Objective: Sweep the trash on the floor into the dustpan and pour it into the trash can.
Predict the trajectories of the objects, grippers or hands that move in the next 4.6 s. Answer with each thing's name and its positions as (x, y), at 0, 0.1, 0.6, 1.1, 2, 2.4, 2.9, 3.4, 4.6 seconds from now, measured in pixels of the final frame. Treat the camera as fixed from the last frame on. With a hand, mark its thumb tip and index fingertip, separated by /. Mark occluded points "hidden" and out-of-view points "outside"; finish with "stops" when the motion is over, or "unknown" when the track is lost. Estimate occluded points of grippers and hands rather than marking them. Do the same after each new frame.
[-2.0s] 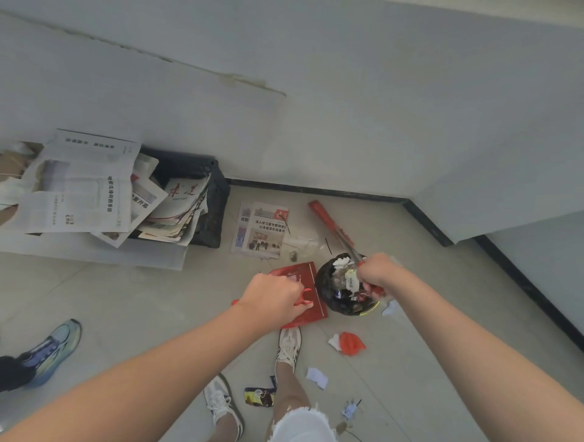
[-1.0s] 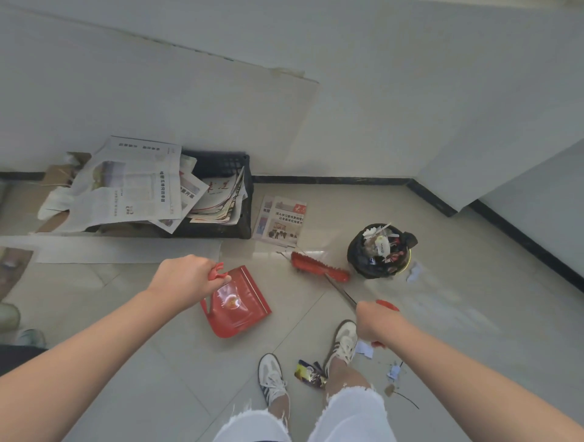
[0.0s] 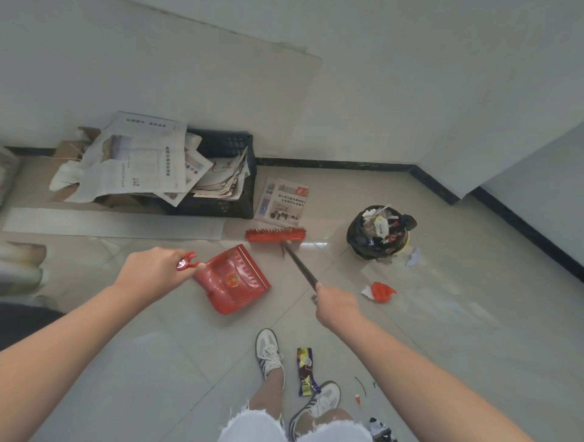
red long-handled dustpan: (232, 280) (227, 282) (253, 301) (376, 349) (491, 376) (452, 365) (381, 341) (365, 321) (406, 356)
red broom with metal handle: (278, 237) (275, 244) (349, 296) (455, 343) (502, 290) (492, 343) (441, 384) (456, 305) (478, 424)
crumpled red-orange scrap: (382, 292) (382, 292) (382, 292) (382, 292) (382, 292) (466, 346) (415, 398) (390, 417) (390, 417)
white paper piece: (358, 329) (358, 329) (358, 329) (358, 329) (358, 329) (358, 329) (480, 423) (469, 432) (469, 432)
thin curved twig: (401, 378) (401, 378) (401, 378) (401, 378) (401, 378) (401, 378) (418, 388) (415, 394) (415, 394)
crumpled white tissue: (368, 292) (368, 292) (368, 292) (368, 292) (368, 292) (416, 333) (403, 355) (383, 389) (383, 389)
left hand: (205, 262)/(188, 266) (193, 261)/(180, 258) (235, 275)/(215, 272) (372, 338)/(346, 320) (455, 368)/(428, 360) (431, 353)/(404, 340) (373, 317)/(350, 303) (358, 301)/(335, 287) (397, 333)/(377, 309)
right hand: (327, 304)/(322, 292) (320, 305)/(317, 294) (458, 393)/(430, 352) outside (526, 354)/(513, 349) outside outside (468, 403)/(457, 391) outside

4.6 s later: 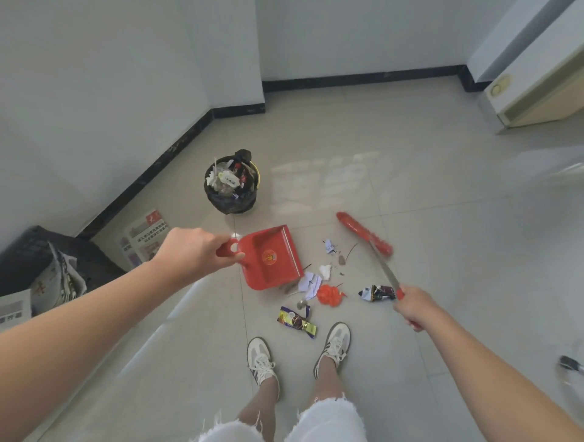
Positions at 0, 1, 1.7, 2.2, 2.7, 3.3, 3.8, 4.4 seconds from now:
red long-handled dustpan: (268, 258) (222, 324) (266, 287) (276, 289) (256, 296) (265, 306) (265, 394) outside
red broom with metal handle: (366, 235) (388, 285) (352, 303) (300, 287) (315, 268) (357, 241) (355, 264) (326, 375)
crumpled red-orange scrap: (329, 295) (329, 295) (322, 304) (295, 299) (271, 295) (269, 299) (262, 382) (279, 419)
yellow and purple snack wrapper: (297, 321) (297, 321) (297, 321) (297, 321) (297, 321) (297, 321) (297, 321) (306, 407)
dark brown snack wrapper: (377, 293) (377, 293) (342, 306) (289, 285) (290, 278) (322, 259) (337, 272) (313, 402)
white paper piece: (309, 283) (309, 283) (290, 309) (261, 301) (240, 295) (256, 306) (259, 403) outside
crumpled white tissue: (326, 271) (326, 271) (318, 281) hidden hidden hidden hidden hidden
left hand: (243, 253)/(221, 253) (192, 299)/(166, 293) (260, 277)/(241, 267) (279, 278)/(258, 269) (229, 260)/(199, 269) (214, 315)/(190, 321) (207, 431)/(191, 439) (257, 430)/outside
right hand: (412, 309)/(401, 301) (472, 382)/(459, 358) (379, 364)/(379, 353) (371, 369)/(362, 349) (430, 353)/(426, 325) (435, 293)/(422, 288) (413, 304)/(404, 303) (413, 427)/(396, 419)

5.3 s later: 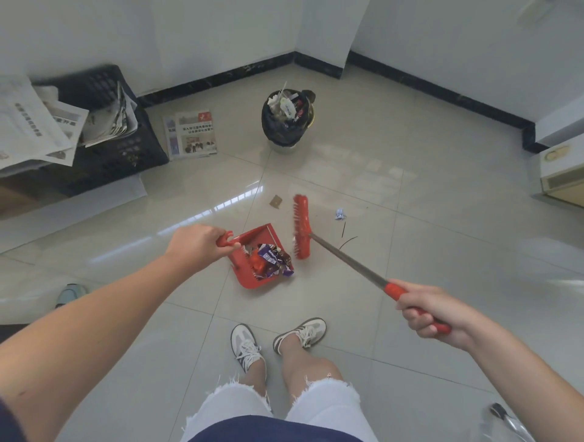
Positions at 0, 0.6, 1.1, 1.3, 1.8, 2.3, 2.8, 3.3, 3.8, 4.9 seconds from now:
red long-handled dustpan: (257, 257) (299, 222) (324, 207) (320, 211) (310, 218) (274, 217) (252, 220) (236, 227) (244, 226) (392, 111)
red broom with metal handle: (303, 228) (376, 198) (371, 199) (339, 205) (368, 185) (368, 192) (300, 183) (254, 218) (310, 196) (408, 206)
crumpled red-orange scrap: (258, 263) (291, 233) (311, 221) (308, 223) (300, 228) (267, 226) (247, 227) (244, 228) (241, 229) (350, 132)
yellow and purple snack wrapper: (272, 259) (293, 245) (304, 241) (297, 240) (296, 238) (259, 241) (244, 239) (242, 259) (262, 254) (262, 254)
dark brown snack wrapper: (283, 262) (318, 228) (342, 216) (333, 216) (313, 216) (290, 217) (269, 215) (265, 221) (261, 226) (380, 114)
white paper piece: hidden hidden hidden hidden hidden hidden hidden hidden (250, 213) (358, 108)
brown cardboard scrap: (276, 201) (276, 201) (276, 201) (276, 201) (276, 201) (276, 201) (277, 201) (287, 209) (297, 217) (338, 250)
thin curved twig: (348, 242) (348, 242) (368, 218) (343, 227) (317, 238) stops
left hand: (239, 244)/(216, 248) (288, 214)/(268, 214) (318, 199)/(299, 200) (315, 199)/(295, 199) (281, 208)/(265, 212) (231, 220)/(220, 224) (212, 219)/(198, 228) (206, 226)/(193, 233) (216, 222)/(197, 233) (298, 36)/(282, 69)
right hand: (401, 307)/(386, 282) (436, 262)/(425, 243) (394, 264)/(388, 256) (391, 268)/(375, 259) (450, 261)/(436, 235) (385, 242)/(380, 233) (330, 253)/(318, 248) (364, 267)/(344, 246) (417, 264)/(400, 240) (498, 235)/(482, 235)

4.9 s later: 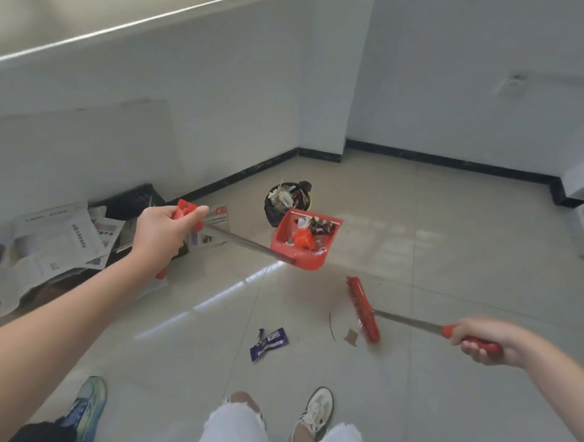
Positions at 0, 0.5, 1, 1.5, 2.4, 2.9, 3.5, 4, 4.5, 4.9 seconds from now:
red long-handled dustpan: (304, 241) (291, 173) (291, 165) (292, 173) (285, 169) (287, 159) (292, 126) (300, 265) (243, 296) (186, 311)
red broom with metal handle: (365, 310) (347, 228) (321, 217) (310, 202) (316, 218) (304, 222) (332, 234) (366, 242) (341, 244) (283, 260)
crumpled red-orange scrap: (305, 239) (309, 195) (291, 206) stops
dark brown snack wrapper: (321, 227) (314, 177) (285, 185) (279, 192) stops
white paper piece: (304, 222) (282, 162) (286, 169) (288, 176) (280, 181) (288, 194) stops
left hand: (207, 204)/(200, 225) (186, 181)/(188, 198) (178, 231)/(181, 239) (214, 292)/(228, 296) (236, 307)/(252, 307) (230, 309)/(247, 311) (143, 289)/(170, 304) (210, 244)/(198, 270) (187, 321)/(175, 332) (115, 359)/(109, 380)
right hand: (458, 348)/(448, 343) (435, 268)/(423, 253) (404, 219)/(394, 216) (393, 195)/(382, 191) (402, 206)/(390, 202) (397, 210)/(384, 203) (435, 234)/(420, 226) (440, 253)/(440, 251) (373, 269)/(370, 268) (308, 297)/(304, 302)

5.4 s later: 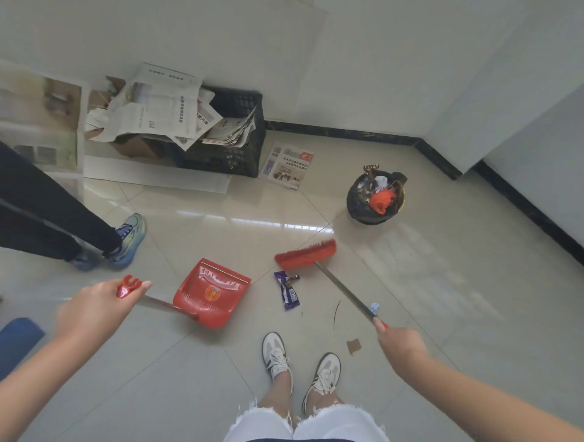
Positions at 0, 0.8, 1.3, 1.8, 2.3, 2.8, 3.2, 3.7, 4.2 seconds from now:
red long-handled dustpan: (211, 293) (260, 272) (169, 313) (243, 279) (345, 308) (378, 272) (373, 267) (384, 283) (378, 263)
red broom with metal handle: (308, 255) (310, 252) (275, 280) (379, 294) (471, 270) (472, 229) (436, 273) (491, 308) (466, 373)
yellow and purple snack wrapper: (287, 290) (287, 290) (287, 290) (353, 318) (364, 319) stops
left hand: (148, 279)/(131, 295) (180, 266)/(163, 278) (79, 301)/(59, 321) (183, 295)/(170, 290) (300, 262)/(277, 266) (321, 263)/(314, 255) (332, 257)/(316, 253) (376, 258)/(357, 246) (383, 259)/(369, 243)
right hand: (406, 349)/(383, 314) (427, 368)/(399, 332) (398, 300)/(374, 292) (528, 335)/(507, 323) outside (478, 293)/(474, 294) (528, 411)/(512, 381) outside (447, 441)/(454, 437)

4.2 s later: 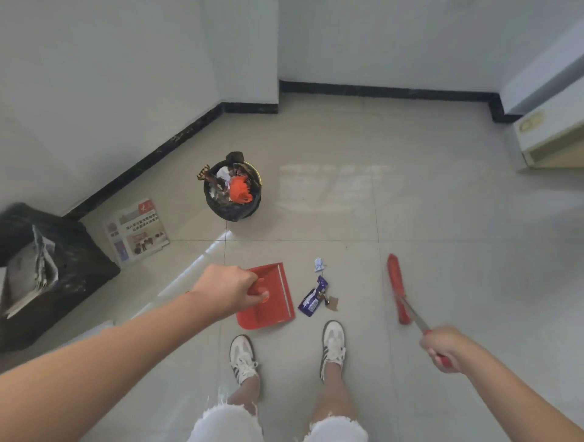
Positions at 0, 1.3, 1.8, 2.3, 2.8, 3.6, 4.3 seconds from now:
red long-handled dustpan: (266, 296) (247, 281) (248, 288) (259, 290) (280, 286) (320, 223) (318, 199)
red broom with metal handle: (399, 290) (339, 271) (253, 291) (334, 308) (350, 265) (348, 248) (388, 208)
yellow and purple snack wrapper: (313, 298) (263, 290) (263, 294) (284, 284) (287, 280) (311, 233) (310, 224)
small crumpled blue-white paper: (319, 265) (319, 265) (319, 265) (319, 265) (322, 230) (297, 244) hidden
brown cardboard scrap: (332, 303) hidden hidden (254, 301) (275, 295) (297, 245) (314, 208)
left hand: (266, 288)/(242, 288) (231, 277)/(208, 275) (238, 275)/(214, 273) (259, 276)/(238, 276) (269, 267)/(243, 269) (312, 201)/(290, 207) (306, 192)/(286, 197)
right hand: (429, 357)/(430, 352) (357, 376)/(349, 365) (346, 441)/(332, 387) outside/(394, 398) (394, 402)/(391, 363) (516, 356)/(476, 314) (544, 257)/(502, 228)

